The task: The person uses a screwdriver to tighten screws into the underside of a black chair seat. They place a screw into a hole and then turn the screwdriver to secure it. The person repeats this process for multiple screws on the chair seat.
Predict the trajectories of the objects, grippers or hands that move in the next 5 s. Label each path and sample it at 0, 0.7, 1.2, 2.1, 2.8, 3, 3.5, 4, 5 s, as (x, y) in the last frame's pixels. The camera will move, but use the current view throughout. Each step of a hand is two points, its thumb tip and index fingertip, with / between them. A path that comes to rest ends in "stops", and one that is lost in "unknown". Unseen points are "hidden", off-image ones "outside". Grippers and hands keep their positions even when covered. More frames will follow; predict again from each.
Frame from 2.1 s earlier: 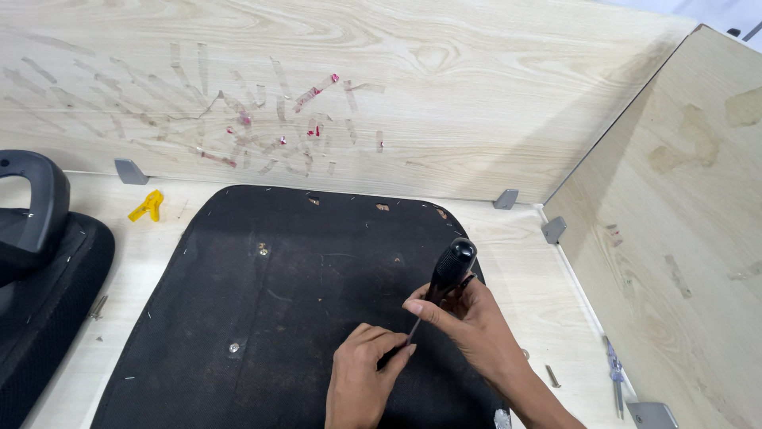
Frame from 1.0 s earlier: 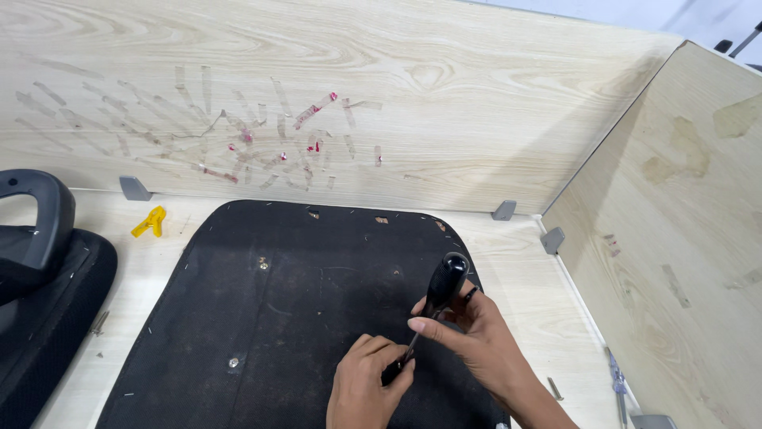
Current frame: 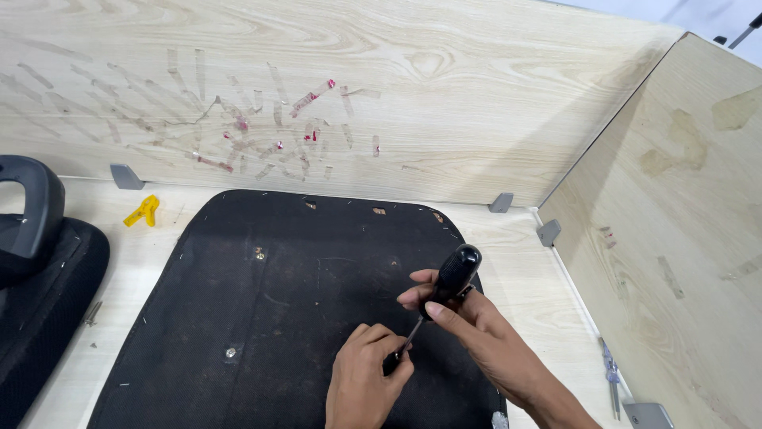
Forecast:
right hand: (432, 304)/(418, 280) (425, 297)/(418, 280) (407, 317)/(418, 305) (436, 300)/(418, 272) (430, 303)/(418, 275) (413, 315)/(418, 305) (425, 303)/(418, 290) (426, 312)/(407, 285) (415, 314)/(411, 289)

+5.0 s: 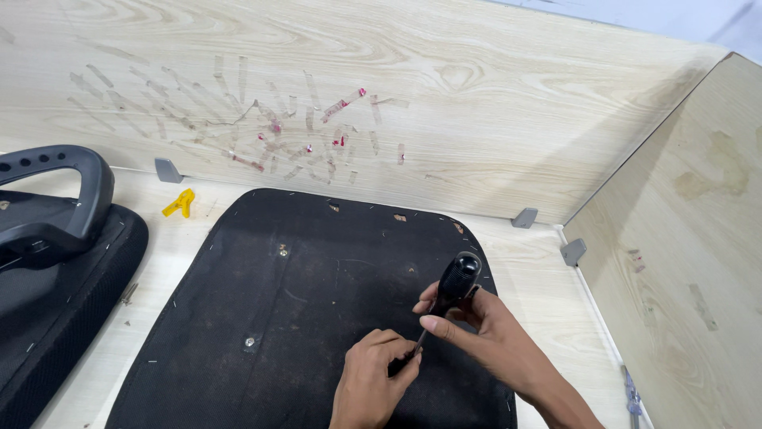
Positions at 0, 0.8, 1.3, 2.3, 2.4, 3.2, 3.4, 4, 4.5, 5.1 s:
right hand: (428, 322)/(426, 297) (439, 323)/(420, 294) (439, 308)/(431, 290) (431, 322)/(417, 301) (425, 326)/(426, 310) (421, 326)/(432, 316) (428, 316)/(428, 308) (427, 320)/(431, 309) (443, 315)/(434, 293) (431, 322)/(436, 310)

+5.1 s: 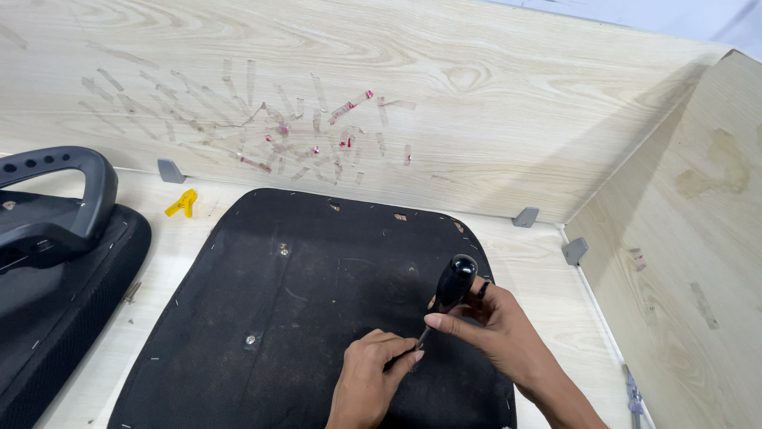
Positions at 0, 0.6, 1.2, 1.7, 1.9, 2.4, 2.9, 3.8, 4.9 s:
right hand: (431, 322)/(436, 310) (429, 318)/(427, 302) (426, 322)/(427, 309) (426, 324)/(427, 311) (426, 323)/(427, 311) (425, 315)/(421, 310) (427, 316)/(426, 310) (444, 321)/(428, 295) (429, 332)/(421, 314)

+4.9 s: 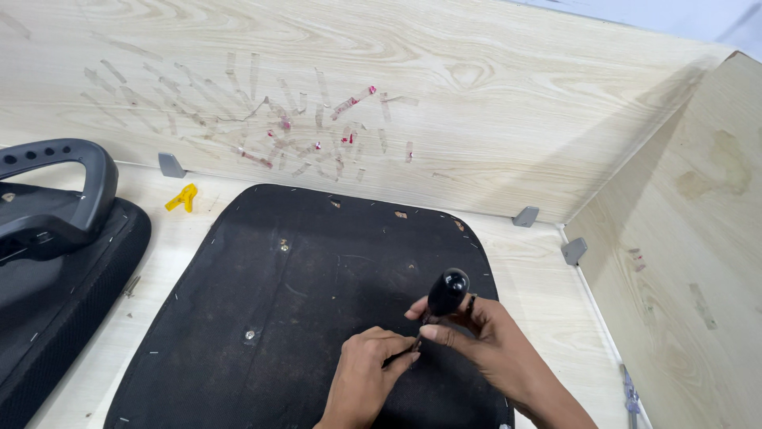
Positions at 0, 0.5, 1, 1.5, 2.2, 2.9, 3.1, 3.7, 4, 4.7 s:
black-handled screwdriver: (442, 300) (449, 298) (448, 289) (451, 301) (441, 297) (458, 297) (454, 298) (445, 300) (453, 309) (456, 292)
right hand: (427, 331)/(419, 313) (433, 320)/(421, 296) (426, 317)/(423, 294) (414, 328)/(433, 321) (419, 326)/(423, 312) (426, 326)/(435, 304) (431, 323)/(428, 304) (408, 324)/(428, 322) (425, 331)/(427, 291) (427, 312)/(426, 295)

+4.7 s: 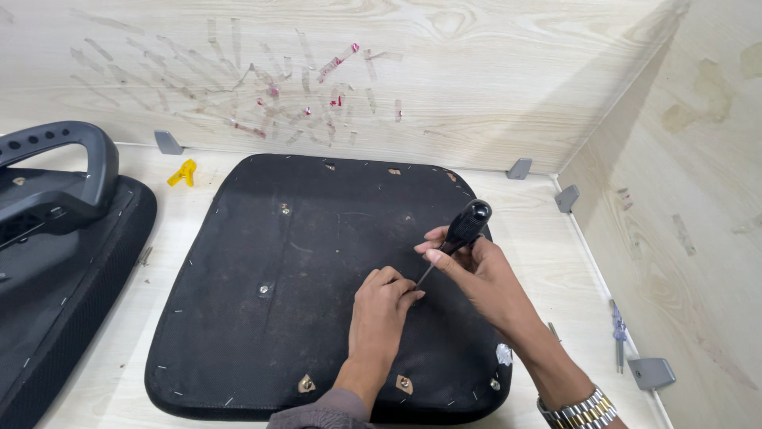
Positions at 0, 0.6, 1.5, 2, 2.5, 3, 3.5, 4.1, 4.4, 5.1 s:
black-handled screwdriver: (458, 234) (438, 237) (436, 240) (448, 238) (441, 238) (445, 244) (445, 245) (451, 236) (450, 238) (444, 243)
right hand: (431, 252)/(430, 239) (412, 260)/(421, 251) (424, 266)/(416, 240) (417, 263)/(429, 257) (424, 267)/(428, 253) (430, 266)/(427, 230) (415, 269)/(431, 258) (426, 264)/(435, 252) (420, 260)/(433, 249) (413, 269)/(432, 261)

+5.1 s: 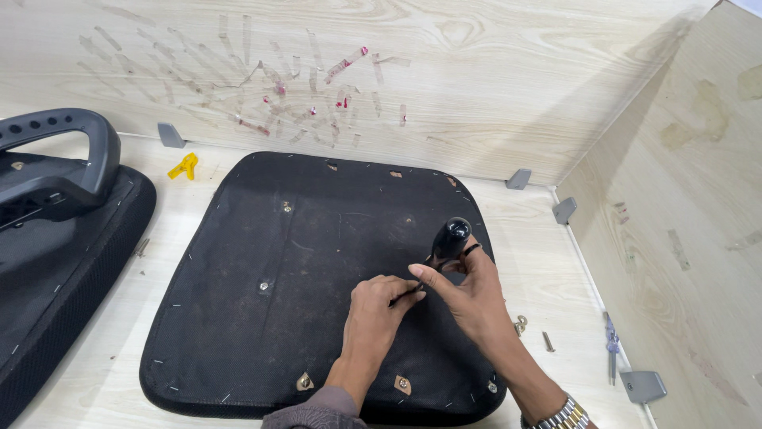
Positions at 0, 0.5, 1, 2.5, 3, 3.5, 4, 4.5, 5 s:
right hand: (413, 272)/(432, 265) (424, 274)/(425, 258) (433, 267)/(427, 244) (431, 266)/(427, 254) (432, 266)/(427, 246) (418, 273)/(430, 263) (435, 275)/(424, 256) (427, 263)/(438, 259) (430, 275)/(423, 257)

